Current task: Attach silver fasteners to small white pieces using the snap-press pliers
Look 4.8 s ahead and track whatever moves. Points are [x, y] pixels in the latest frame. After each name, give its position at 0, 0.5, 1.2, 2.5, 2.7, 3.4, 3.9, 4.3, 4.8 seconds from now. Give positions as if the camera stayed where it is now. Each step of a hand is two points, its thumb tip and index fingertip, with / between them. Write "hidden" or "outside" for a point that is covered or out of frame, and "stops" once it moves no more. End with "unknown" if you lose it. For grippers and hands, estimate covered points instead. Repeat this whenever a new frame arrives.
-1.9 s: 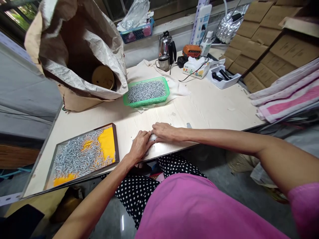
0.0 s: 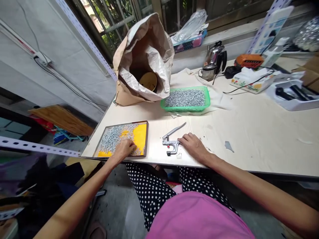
silver snap-press pliers: [172, 143] [172, 143] [173, 143] [174, 144] [175, 147] [178, 149] [180, 150] [183, 148] [181, 147]
left hand: [134, 146]/[134, 148] [136, 148]/[137, 151] [170, 146]/[164, 152] [174, 152]/[167, 155] [175, 156]/[167, 159] [179, 158]/[170, 159] [179, 158]/[170, 160] [181, 154]/[182, 143] [181, 148]/[179, 146]
right hand: [181, 143]/[179, 142] [181, 143]/[179, 142] [180, 141]/[180, 142] [179, 140]/[179, 139] [180, 132]/[179, 132] [188, 134]/[187, 138] [187, 154]/[189, 141] [189, 156]/[188, 145] [184, 147]/[184, 147]

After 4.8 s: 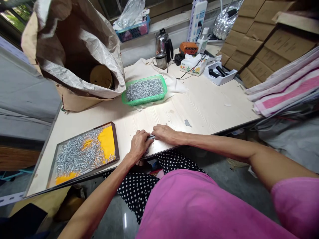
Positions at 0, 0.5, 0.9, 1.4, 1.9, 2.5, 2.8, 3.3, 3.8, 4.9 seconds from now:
silver snap-press pliers: [151, 138] [142, 142] [140, 142] [140, 146] [140, 144] [142, 141] [142, 141] [142, 141] [142, 141] [149, 137]
left hand: [152, 139]/[151, 138] [162, 150]/[160, 138] [167, 154]/[163, 145] [110, 153]/[112, 154] [111, 149]/[113, 149] [138, 146]/[137, 150] [141, 147]/[137, 151] [142, 148]/[138, 151] [141, 148]/[137, 153] [149, 139]/[149, 135]
right hand: [154, 138]/[155, 137] [152, 126]/[151, 125] [140, 148]/[140, 148] [124, 113]/[123, 113] [146, 141]/[146, 140] [149, 139]/[150, 141] [149, 139]/[149, 141] [151, 142]/[145, 126] [152, 140]/[146, 130] [151, 138]/[151, 134]

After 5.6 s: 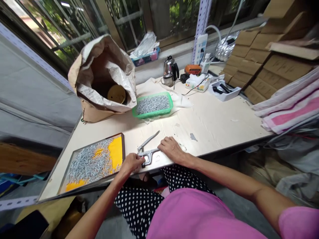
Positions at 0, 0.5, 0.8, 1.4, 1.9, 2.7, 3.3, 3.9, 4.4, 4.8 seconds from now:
left hand: [144, 159]/[140, 165] [140, 157]/[139, 161] [132, 140]/[132, 142] [110, 156]/[113, 158] [118, 165]/[119, 168] [140, 155]/[141, 155] [149, 152]/[143, 158] [150, 155]/[145, 158] [155, 159]/[148, 165] [151, 159]/[151, 161]
right hand: [160, 148]/[160, 149] [160, 144]/[160, 145] [162, 142]/[161, 143] [163, 144]/[161, 144] [162, 145]/[161, 144] [160, 146]/[159, 143] [160, 146]/[159, 143] [155, 135]/[153, 134] [154, 135]/[155, 135] [157, 135]/[157, 135]

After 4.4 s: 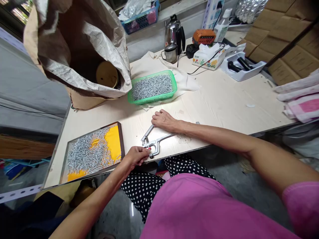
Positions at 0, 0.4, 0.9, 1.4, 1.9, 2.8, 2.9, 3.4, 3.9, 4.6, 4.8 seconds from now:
silver snap-press pliers: [154, 141] [153, 140] [151, 139] [152, 141] [153, 141] [153, 143] [154, 142] [153, 142] [154, 143] [156, 140] [159, 137]
left hand: [155, 151]/[148, 157] [151, 152]/[151, 153] [165, 150]/[168, 149] [149, 144]/[149, 146] [152, 148]/[146, 155] [156, 153]/[146, 158] [156, 153]/[145, 158] [156, 153]/[146, 158] [157, 154]/[145, 158] [157, 147]/[154, 139] [162, 143]/[160, 131]
right hand: [153, 124]/[154, 124] [157, 124]/[157, 124] [158, 121]/[158, 122] [159, 128]/[156, 126] [162, 142]/[162, 139] [163, 146]/[156, 130] [163, 146]/[154, 126] [163, 144]/[152, 126] [163, 145]/[158, 129] [162, 143]/[162, 134] [164, 144]/[162, 132]

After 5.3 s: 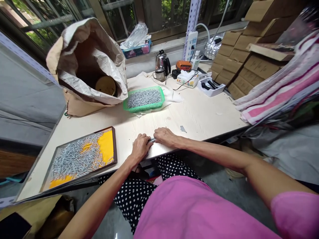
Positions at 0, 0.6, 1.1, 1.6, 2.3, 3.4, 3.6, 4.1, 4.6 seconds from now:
silver snap-press pliers: [152, 140] [142, 144] [141, 142] [144, 149] stops
left hand: [152, 142]/[151, 142] [163, 153]/[160, 143] [148, 163]/[150, 158] [111, 159]/[112, 165] [138, 148]/[136, 152] [142, 153]/[134, 158] [143, 154]/[133, 159] stops
right hand: [155, 141]/[156, 139] [150, 129]/[151, 129] [136, 153]/[140, 154] [135, 101]/[134, 101] [153, 147]/[153, 146] [156, 146]/[153, 147] [156, 145]/[153, 147] [154, 149]/[145, 132] [153, 148]/[152, 136]

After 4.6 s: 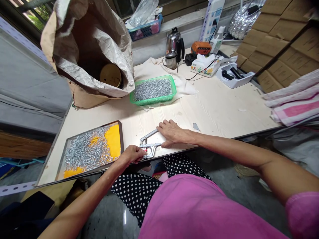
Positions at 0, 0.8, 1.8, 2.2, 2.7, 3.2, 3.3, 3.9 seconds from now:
silver snap-press pliers: [151, 145] [154, 135] [146, 136] stops
left hand: [151, 153]/[141, 159] [158, 136]/[155, 132] [165, 152]/[162, 138] [146, 165]/[148, 158] [131, 153]/[135, 148] [101, 142]/[104, 143] [104, 142]/[107, 145] [104, 143]/[104, 142]
right hand: [161, 145]/[160, 132] [156, 138]/[157, 130] [151, 130]/[148, 127] [141, 144]/[143, 146] [131, 131]/[133, 130] [153, 101]/[153, 96] [154, 124]/[152, 122] [155, 137]/[155, 138]

